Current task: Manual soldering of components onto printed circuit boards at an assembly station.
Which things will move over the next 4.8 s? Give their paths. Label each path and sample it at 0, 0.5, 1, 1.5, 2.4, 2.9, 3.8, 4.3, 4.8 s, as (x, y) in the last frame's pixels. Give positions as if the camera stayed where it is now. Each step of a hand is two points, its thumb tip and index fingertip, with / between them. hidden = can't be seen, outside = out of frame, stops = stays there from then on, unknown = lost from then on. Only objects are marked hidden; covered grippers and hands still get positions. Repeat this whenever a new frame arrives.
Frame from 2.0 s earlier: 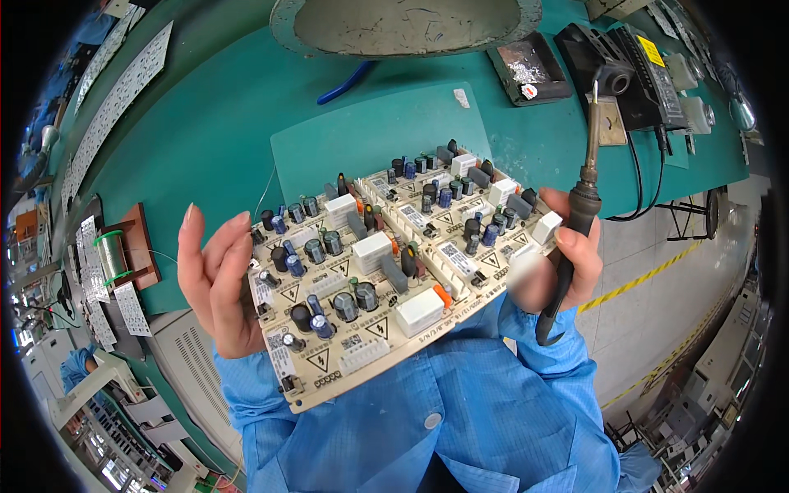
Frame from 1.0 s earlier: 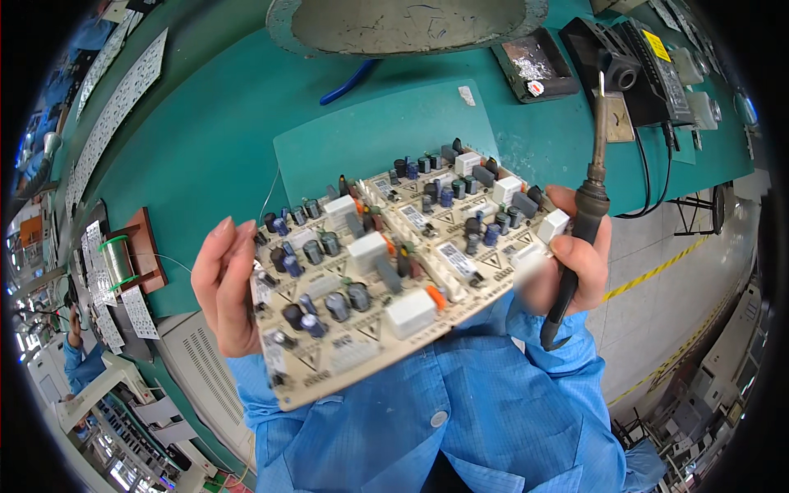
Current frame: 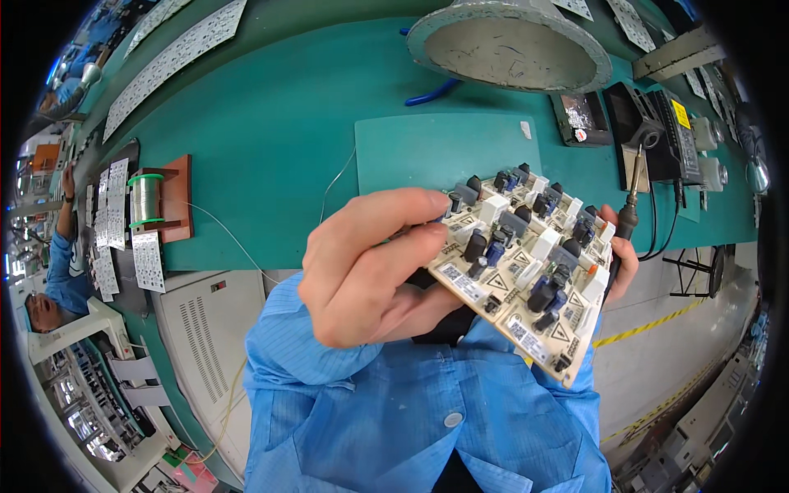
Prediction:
cream circuit board panel with capacitors: (524, 256) (520, 257) (506, 245) (481, 235) (459, 251) (421, 255) (286, 1) outside hidden
white circuit board panel: hidden hidden hidden hidden hidden hidden outside outside (263, 13)
black-handled soldering iron: (626, 222) (623, 227) (624, 221) (616, 223) (599, 208) (574, 220) (594, 204) (592, 211) (597, 210)
left hand: (484, 240)/(431, 224) (470, 243)/(426, 221) (437, 232)/(401, 210) (440, 238)/(395, 198) (391, 222)/(323, 185) (314, 202)/(285, 179) (334, 4)/outside outside (141, 30)/(145, 29)
right hand: (602, 249)/(612, 238) (605, 248)/(613, 229) (599, 243)/(613, 225) (572, 242)/(595, 230) (566, 251)/(580, 228) (510, 259)/(559, 241) (560, 232)/(586, 212) (555, 237)/(583, 220) (558, 231)/(587, 214)

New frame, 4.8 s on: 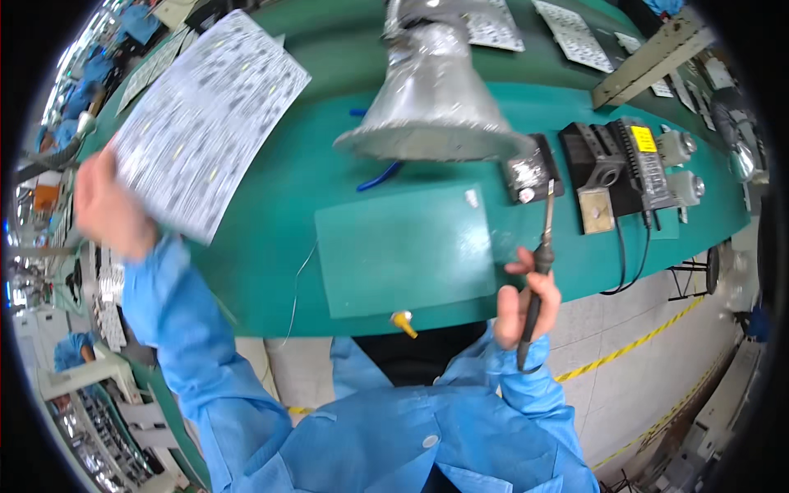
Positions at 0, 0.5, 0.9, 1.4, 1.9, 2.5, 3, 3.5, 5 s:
white circuit board panel: (207, 123) (381, 304) (394, 271) (393, 267) (393, 267) (393, 267) (393, 267) (389, 266) (377, 268)
black-handled soldering iron: (541, 265) (493, 298) (482, 277) (482, 279) (420, 339) (416, 339) (412, 339) (389, 342) (372, 308)
thin solder wire: (295, 302) (295, 302) (230, 327) (237, 342) (251, 346) (252, 347) (243, 350) (243, 350) (233, 333)
left hand: (106, 158)/(110, 153) (285, 263)/(294, 265) (298, 265)/(292, 259) (315, 321)/(318, 320) (353, 329)/(347, 329) (355, 325)/(348, 327) (324, 334)/(316, 333) (335, 328)/(327, 331) (323, 298)/(318, 296)
right hand: (503, 292)/(529, 272) (451, 341)/(473, 320) (447, 310)/(466, 290) (453, 322)/(467, 291) (424, 363)/(426, 345) unknown

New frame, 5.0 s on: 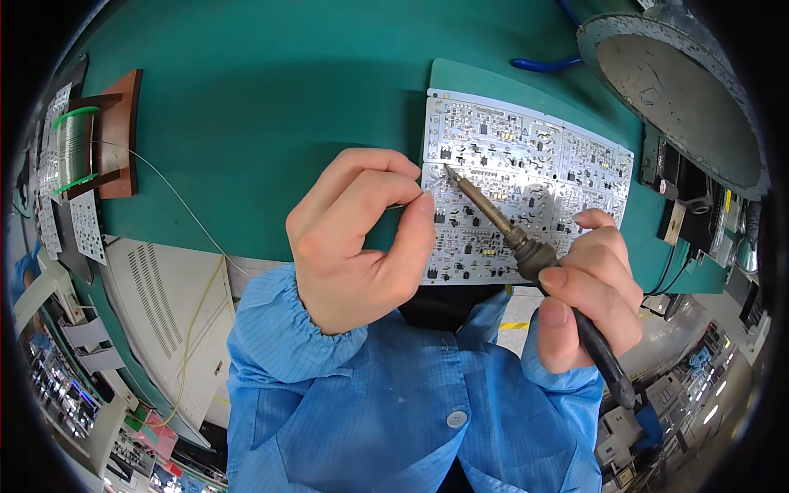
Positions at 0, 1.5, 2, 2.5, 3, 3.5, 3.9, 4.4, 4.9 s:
black-handled soldering iron: (538, 263) (641, 247) (630, 257) (600, 308) (598, 305) (661, 277) (664, 236) (623, 270) (621, 268)
thin solder wire: (207, 232) (225, 225) (287, 251) (320, 258) (314, 247) (330, 245) (330, 215) (335, 201) (329, 198)
left hand: (411, 201)/(412, 198) (393, 184)/(388, 183) (426, 212)/(433, 206) (503, 257)/(522, 255) (507, 249)/(526, 247) (502, 237)/(528, 231) (504, 215)/(533, 207) (525, 198)/(547, 194) (528, 196)/(552, 187)
right hand: (537, 301)/(548, 274) (597, 260)/(640, 250) (591, 271)/(632, 259) (599, 333)/(605, 315) (596, 328)/(602, 314) (655, 319)/(665, 282) (658, 259)/(669, 233) (621, 308)/(625, 286) (623, 306)/(623, 285)

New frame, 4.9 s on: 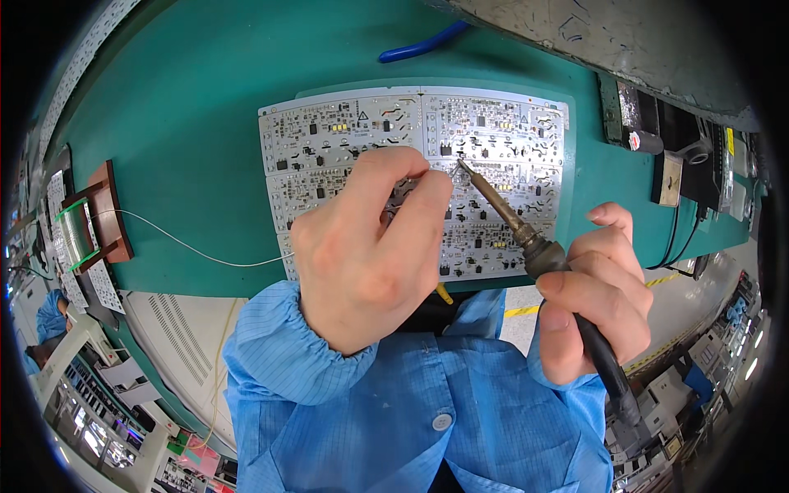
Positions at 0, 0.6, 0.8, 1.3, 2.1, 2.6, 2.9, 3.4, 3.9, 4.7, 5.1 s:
white circuit board panel: (419, 182) (419, 182) (419, 182) (419, 182) (412, 180) (398, 183) (388, 186) (388, 186) (381, 189) (394, 197) (394, 197)
black-handled soldering iron: (546, 261) (537, 263) (537, 264) (645, 209) (598, 212) (560, 253) (548, 305) (483, 351) (474, 356) (639, 204) (640, 211)
thin solder wire: (210, 256) (209, 259) (205, 264) (192, 266) (182, 252) (164, 261) (179, 267) (198, 299) (204, 294) (222, 228) (227, 224)
left hand: (421, 197)/(436, 181) (415, 196)/(431, 181) (404, 209)/(423, 190) (394, 215)/(407, 201) (330, 204)/(331, 195) (258, 175)/(255, 175) (325, 210)/(330, 198) (365, 299)/(364, 304) (366, 300)/(373, 296) (426, 209)/(445, 205) (429, 211)/(448, 207)
right hand: (547, 312)/(556, 281) (535, 315)/(547, 283) (536, 316)/(547, 285) (644, 232)/(661, 195) (549, 241)/(594, 211) (503, 284)/(555, 264) (503, 368)/(539, 327) (482, 375)/(484, 367) (471, 370)/(472, 370) (627, 232)/(643, 200) unknown

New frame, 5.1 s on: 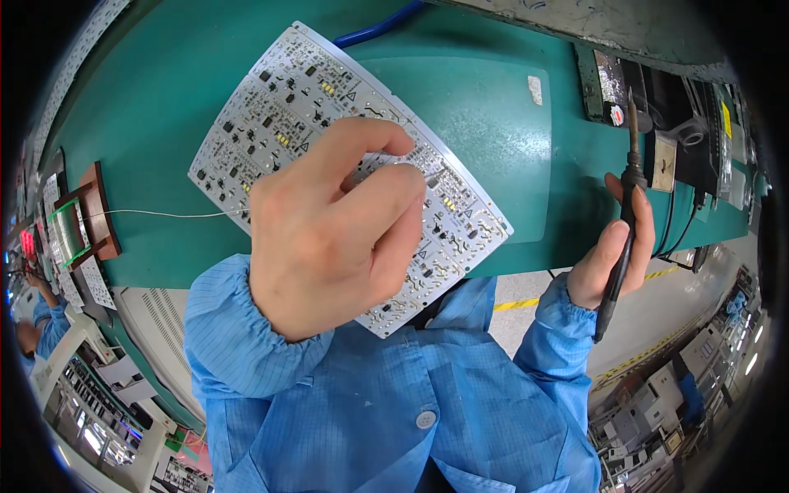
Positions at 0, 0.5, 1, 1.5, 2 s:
black-handled soldering iron: (631, 193) (632, 202) (559, 238) (564, 225) (564, 225)
left hand: (388, 196)/(405, 191) (391, 198)/(407, 196) (397, 190)/(412, 188) (404, 188)/(421, 186) (405, 191)/(422, 189)

